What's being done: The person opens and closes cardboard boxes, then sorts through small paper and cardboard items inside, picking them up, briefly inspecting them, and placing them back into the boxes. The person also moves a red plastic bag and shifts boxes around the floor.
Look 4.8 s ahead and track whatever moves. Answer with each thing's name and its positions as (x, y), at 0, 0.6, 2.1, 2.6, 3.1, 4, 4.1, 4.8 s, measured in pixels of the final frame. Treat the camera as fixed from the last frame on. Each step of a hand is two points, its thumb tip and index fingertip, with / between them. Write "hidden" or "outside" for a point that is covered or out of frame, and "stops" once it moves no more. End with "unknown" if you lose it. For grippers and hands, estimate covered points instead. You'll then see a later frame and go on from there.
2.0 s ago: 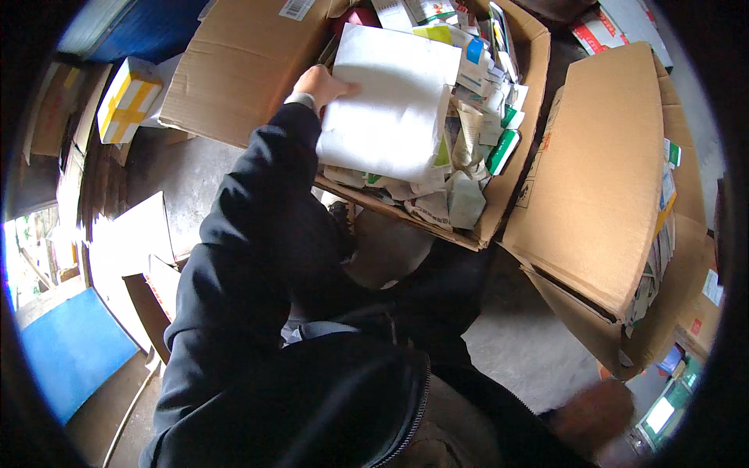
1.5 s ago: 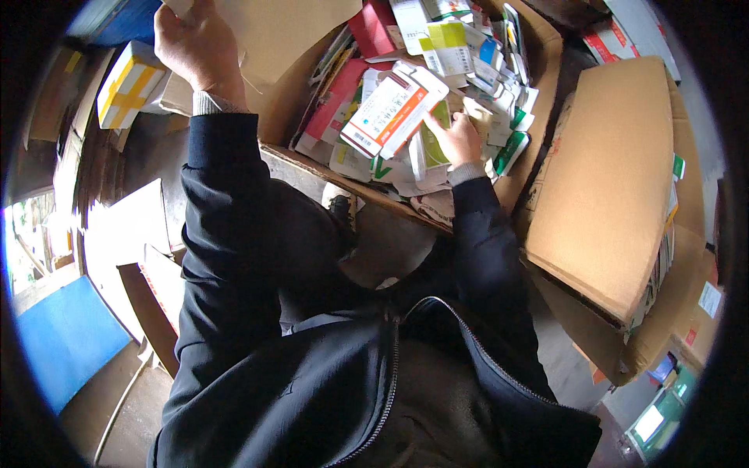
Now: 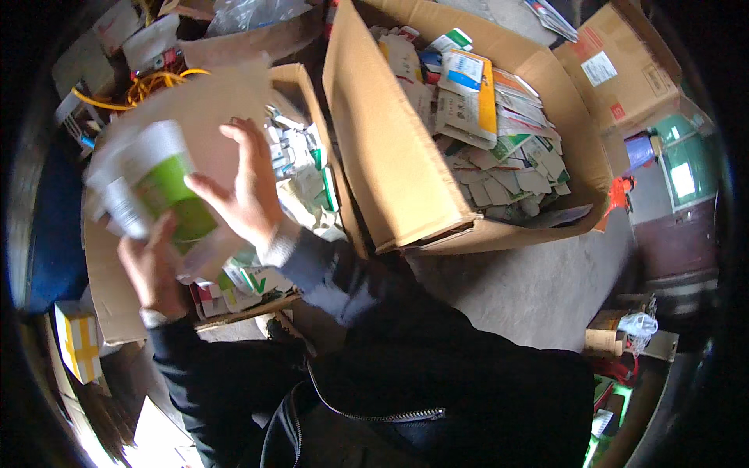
large white cardboard sheet: (205, 129) (526, 120) (496, 59) stops
flattened white cartons with green and orange panels: (158, 187) (515, 62) (482, 122) hidden hidden hidden hidden hidden
crumpled newspaper: (294, 228) (294, 228) (294, 228) (276, 218) (266, 221) (282, 259) stops
flattened white carton with lime bands: (209, 190) (209, 190) (209, 190) (209, 190) (209, 190) (255, 155) (248, 161) (215, 184)
stack of flattened green and white cartons: hidden hidden hidden hidden hidden (256, 216) (257, 216) (195, 233)
left hand: (166, 218)/(161, 213) (486, 35)/(513, 22) (155, 197)/(154, 192) (222, 216)/(214, 212) (236, 231)/(229, 244) (249, 222)/(245, 229) (250, 221)/(246, 229) (171, 223)/(181, 216)
right hand: (196, 180)/(231, 126) (379, 296)/(381, 280) (335, 295)/(324, 263) (301, 189)/(309, 177) (303, 197)/(295, 186) (286, 160)/(289, 155) (284, 160)/(285, 155) (281, 155)/(285, 132)

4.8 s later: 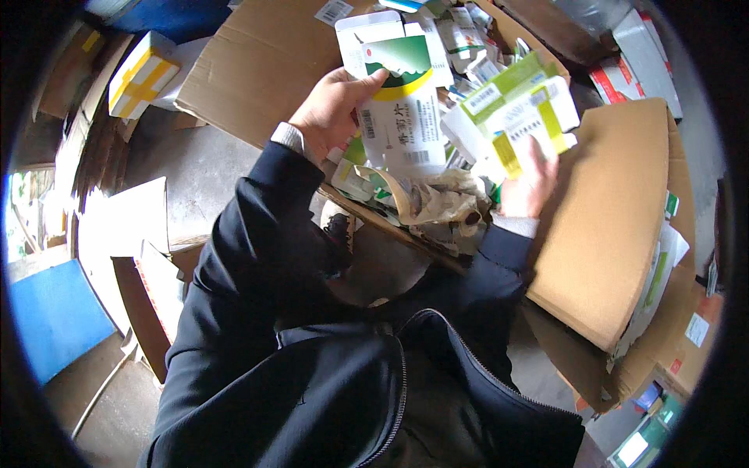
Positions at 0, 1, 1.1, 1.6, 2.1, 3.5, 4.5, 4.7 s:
flattened white carton with lime bands: (515, 117) (336, 48) (333, 44) (334, 36) (381, 58) (393, 47) (411, 64) hidden
stack of flattened green and white cartons: (396, 103) (309, 46) (313, 40) (320, 34) (367, 52) (355, 37) (377, 52) (391, 50)
flattened blue and white carton: hidden (481, 91) (488, 91) (485, 98) (533, 117) (348, 35) (374, 45) (372, 37)
flattened white carton with dark green stripe: hidden hidden hidden (468, 41) (468, 41) (488, 84) (532, 114) (432, 69)
left hand: (385, 70)/(395, 73) (321, 34)/(315, 29) (321, 33)/(315, 28) (323, 29)/(318, 25) (372, 53)/(369, 48) (357, 42)/(352, 40) (384, 61)/(382, 56) (381, 49)/(389, 56)
right hand: (529, 137)/(542, 122) (474, 105)/(494, 89) (477, 115)/(492, 107) (487, 108)/(501, 104) (535, 127)/(543, 117) (491, 84)/(505, 94) (536, 126)/(549, 120) (452, 85)/(476, 72)

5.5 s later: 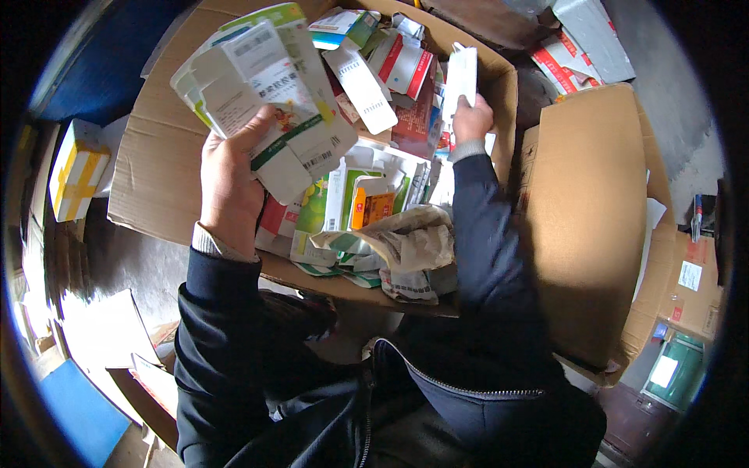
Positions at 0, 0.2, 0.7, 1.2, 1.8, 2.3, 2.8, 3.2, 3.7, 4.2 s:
stack of flattened green and white cartons: (264, 99) (311, 103) (231, 101) (386, 143) (388, 191) (405, 191) (394, 203) (258, 144) (353, 182) (352, 187)
flattened white carton with dark green stripe: (267, 111) (313, 120) (223, 104) hidden hidden hidden hidden hidden hidden hidden
flattened white carton with orange stripe: (460, 82) (376, 136) hidden hidden hidden hidden hidden hidden hidden hidden
white mini carton: (362, 90) (360, 84) (356, 74) (344, 92) (390, 142) (405, 146) (389, 172) hidden hidden hidden
blue, green and white carton: (343, 28) (343, 28) (343, 28) (343, 28) (343, 28) (343, 28) (343, 28) (328, 37) (348, 138) (345, 153)
small white carton with red print: hidden hidden hidden hidden hidden hidden (293, 57) (293, 57) (293, 57) (323, 32)
left hand: (267, 112)/(266, 99) (298, 118)/(306, 104) (218, 106)/(204, 86) (348, 190)/(351, 154) (344, 187)/(363, 173) (353, 197)/(366, 175) (350, 229)/(357, 197) (245, 192)/(225, 148) (297, 204)/(308, 179) (304, 214)/(312, 175)
right hand: (451, 97)/(451, 92) (372, 122)/(363, 108) (365, 101)/(374, 86) (408, 151)/(399, 130) (426, 175)/(419, 118) (453, 128)/(437, 108) (425, 155)/(413, 154) (348, 42)/(347, 17) (386, 128)/(368, 110) (343, 46)/(339, 39)

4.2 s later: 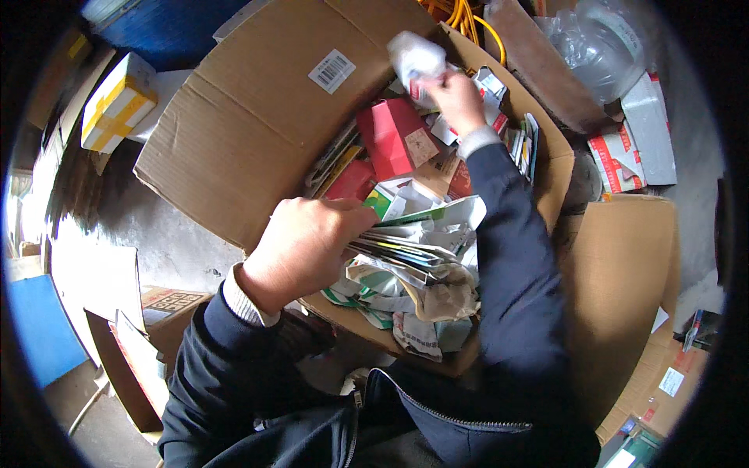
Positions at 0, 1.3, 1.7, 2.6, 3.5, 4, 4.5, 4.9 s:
stack of flattened green and white cartons: (410, 240) (562, 444) (580, 434) (551, 436) (549, 424) hidden hidden hidden
large brown cardboard box: (614, 304) (614, 304) (579, 371) (566, 378) (546, 392) (583, 362) (606, 321) (606, 321)
left hand: (352, 248)/(372, 212) (493, 361)/(527, 268) (486, 432)/(550, 393) (513, 386)/(551, 369) (480, 373)/(531, 354) (512, 370)/(565, 347) (451, 266)/(459, 259) (391, 194)/(383, 178)
right hand: (429, 83)/(426, 75) (556, 429)/(581, 399) (565, 442)/(569, 426) (554, 442)/(552, 425) outside (580, 417)/(583, 408) (516, 319)/(518, 298) (377, 153)/(416, 111)

